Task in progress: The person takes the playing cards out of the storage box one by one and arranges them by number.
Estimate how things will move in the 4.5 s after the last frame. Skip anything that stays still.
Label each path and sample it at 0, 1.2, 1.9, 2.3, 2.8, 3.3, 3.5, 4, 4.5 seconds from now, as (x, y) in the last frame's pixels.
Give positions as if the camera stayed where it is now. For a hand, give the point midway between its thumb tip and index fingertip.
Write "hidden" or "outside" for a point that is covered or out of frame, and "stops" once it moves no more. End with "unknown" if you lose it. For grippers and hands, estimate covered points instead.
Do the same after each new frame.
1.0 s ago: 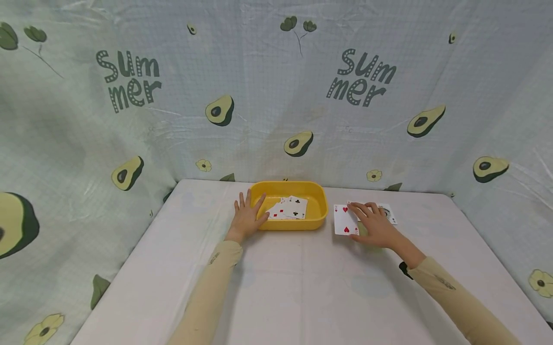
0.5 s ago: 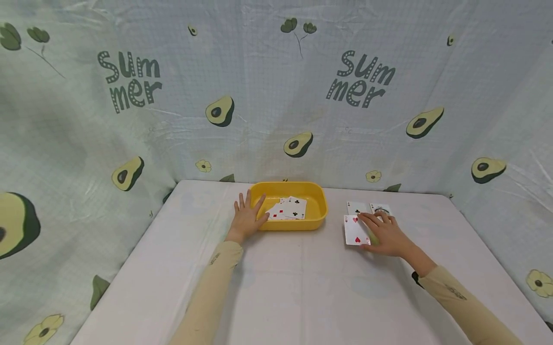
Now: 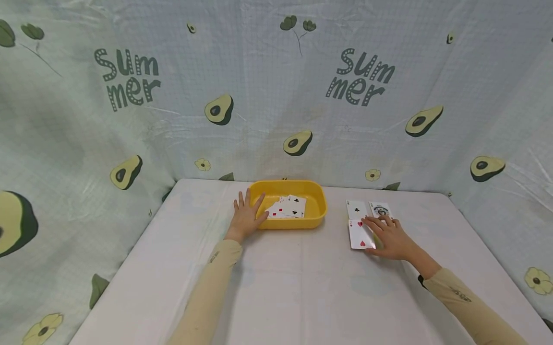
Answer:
right hand: (360, 235) (362, 239) (363, 239) (362, 238) (351, 230) (328, 219) (320, 217) (303, 217) (289, 210)

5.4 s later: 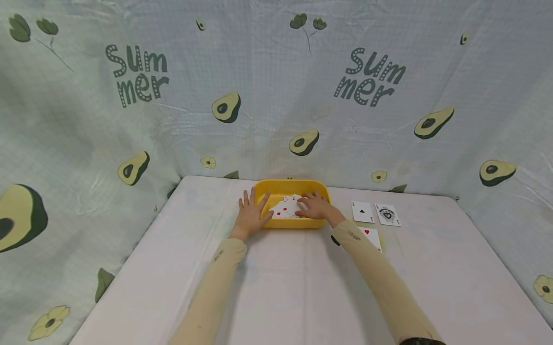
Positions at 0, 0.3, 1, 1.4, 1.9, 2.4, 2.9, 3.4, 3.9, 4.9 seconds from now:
two of clubs playing card: (299, 206) (298, 207) (298, 205) (297, 205) (299, 201) (300, 199) (302, 197) (308, 196) (317, 201) (354, 218)
right hand: (293, 207) (292, 209) (294, 208) (296, 207) (296, 202) (297, 200) (300, 198) (307, 197) (315, 203) (351, 219)

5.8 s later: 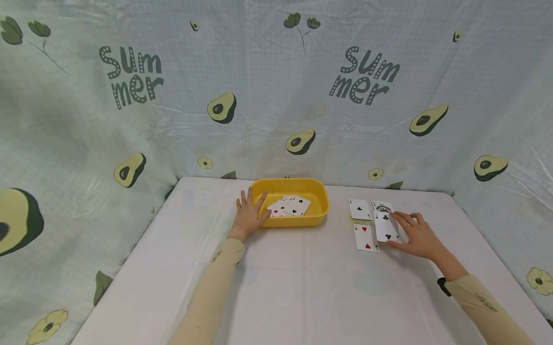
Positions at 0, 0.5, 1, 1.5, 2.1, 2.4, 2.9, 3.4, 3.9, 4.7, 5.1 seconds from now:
two of clubs playing card: (387, 226) (395, 235) (395, 237) stops
right hand: (385, 229) (395, 237) (394, 239) (394, 241) (393, 240) (388, 237) (370, 226) (345, 218) (316, 208) (290, 199) (290, 200)

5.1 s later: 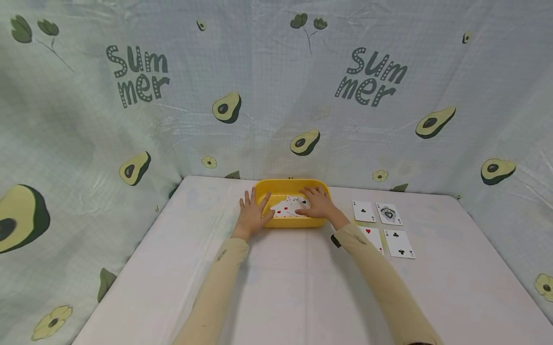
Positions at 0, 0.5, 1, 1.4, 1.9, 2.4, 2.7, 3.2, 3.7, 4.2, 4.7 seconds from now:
two of spades playing card: (301, 206) (300, 207) (300, 206) (300, 206) (300, 206) (299, 203) (299, 201) (299, 199) (305, 196) (315, 196) (325, 199)
right hand: (294, 201) (294, 203) (295, 206) (295, 207) (296, 206) (295, 203) (295, 201) (297, 199) (304, 198) (314, 198) (325, 202)

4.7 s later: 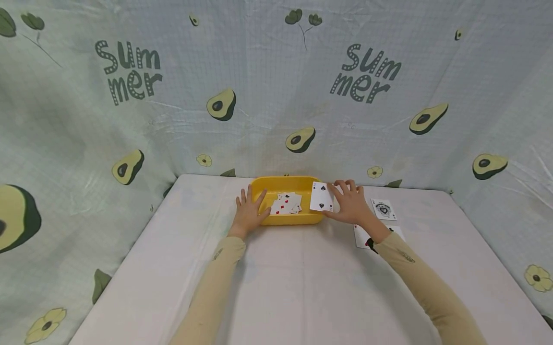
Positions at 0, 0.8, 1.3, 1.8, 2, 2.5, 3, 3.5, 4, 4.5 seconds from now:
two of spades playing card: (321, 196) (347, 213) (360, 219) (379, 225) (385, 228) (405, 239) (418, 242) (426, 242) stops
right hand: (321, 199) (348, 215) (361, 221) (380, 227) (387, 230) (406, 239) (418, 240) (424, 241) stops

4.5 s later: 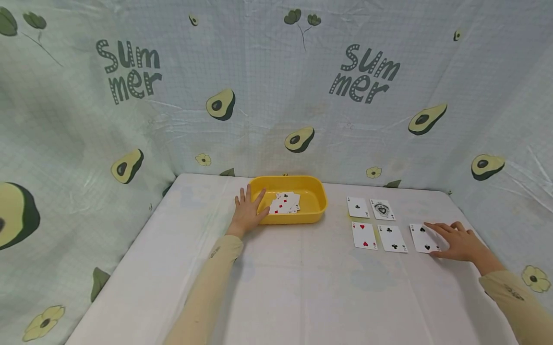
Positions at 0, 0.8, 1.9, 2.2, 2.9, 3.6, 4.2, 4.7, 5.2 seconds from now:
right hand: (422, 240) (415, 233) (358, 216) (344, 212) (309, 204) (284, 205) stops

